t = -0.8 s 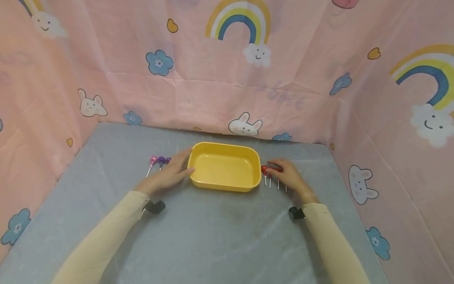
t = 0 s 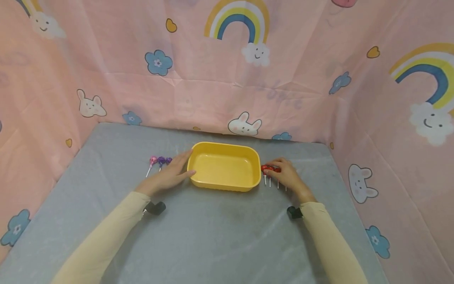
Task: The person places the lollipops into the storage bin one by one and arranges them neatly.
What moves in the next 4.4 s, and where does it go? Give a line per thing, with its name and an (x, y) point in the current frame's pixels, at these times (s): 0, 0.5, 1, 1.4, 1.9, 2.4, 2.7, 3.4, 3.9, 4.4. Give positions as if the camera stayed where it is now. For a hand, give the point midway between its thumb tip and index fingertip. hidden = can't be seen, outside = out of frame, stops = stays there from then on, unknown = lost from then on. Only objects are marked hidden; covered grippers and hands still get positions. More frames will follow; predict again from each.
red lollipop: (264, 170) (264, 170) (264, 169) (264, 170) (264, 169) (267, 166) (268, 162) (257, 152) (240, 149) (227, 147)
right hand: (271, 167) (271, 167) (270, 167) (271, 167) (272, 167) (273, 163) (274, 160) (263, 150) (247, 148) (234, 147)

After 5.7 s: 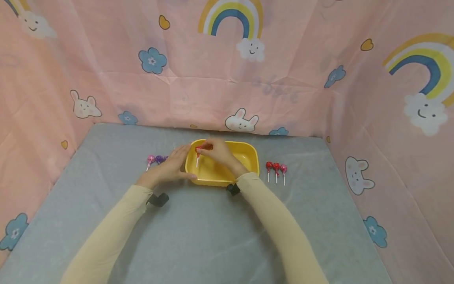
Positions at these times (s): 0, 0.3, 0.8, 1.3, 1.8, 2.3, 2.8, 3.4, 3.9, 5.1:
red lollipop: (199, 151) (196, 154) (196, 157) stops
right hand: (205, 150) (203, 153) (202, 155) (202, 157) (202, 159) (205, 157) (215, 151) (255, 142) (276, 152) (275, 164)

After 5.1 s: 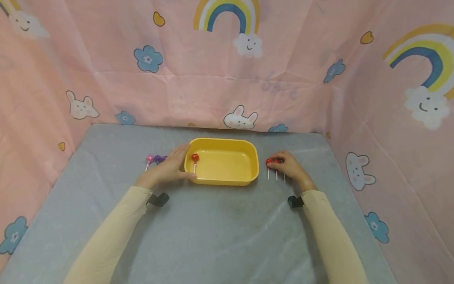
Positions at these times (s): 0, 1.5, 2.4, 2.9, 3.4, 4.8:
red lollipop: (269, 163) (263, 143) (213, 145) (205, 148) (203, 151) (202, 157)
right hand: (274, 161) (269, 141) (219, 144) (211, 147) (210, 151) (208, 156)

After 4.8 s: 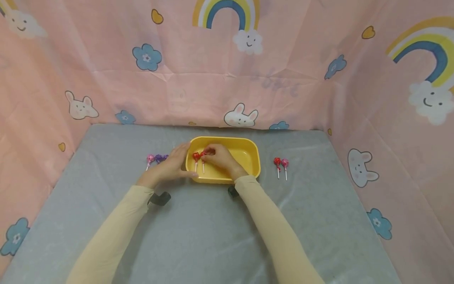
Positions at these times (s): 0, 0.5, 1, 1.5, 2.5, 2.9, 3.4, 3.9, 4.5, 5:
right hand: (209, 155) (209, 155) (209, 155) (210, 155) (235, 143) (262, 141) (282, 151) (283, 156) stops

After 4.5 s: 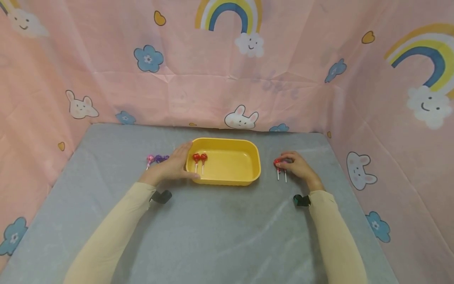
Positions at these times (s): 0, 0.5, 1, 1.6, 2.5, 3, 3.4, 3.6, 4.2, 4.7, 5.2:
red lollipop: (277, 163) (278, 162) (276, 158) (266, 149) (254, 147) (249, 146) (246, 145) (245, 145) (240, 145) (234, 145) (228, 145)
right hand: (282, 162) (283, 160) (281, 155) (270, 147) (259, 145) (254, 143) (251, 143) (250, 143) (244, 143) (239, 144) (232, 143)

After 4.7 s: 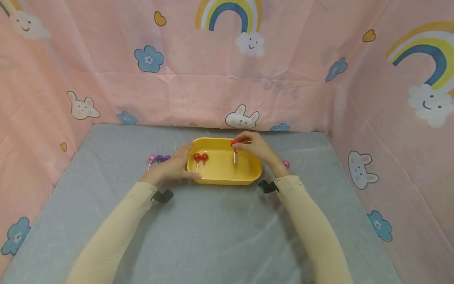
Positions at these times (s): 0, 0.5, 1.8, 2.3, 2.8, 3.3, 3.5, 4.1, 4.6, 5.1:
red lollipop: (235, 145) (228, 145) (213, 149) (211, 152) (213, 155) stops
right hand: (240, 144) (233, 143) (218, 148) (218, 150) (219, 154) stops

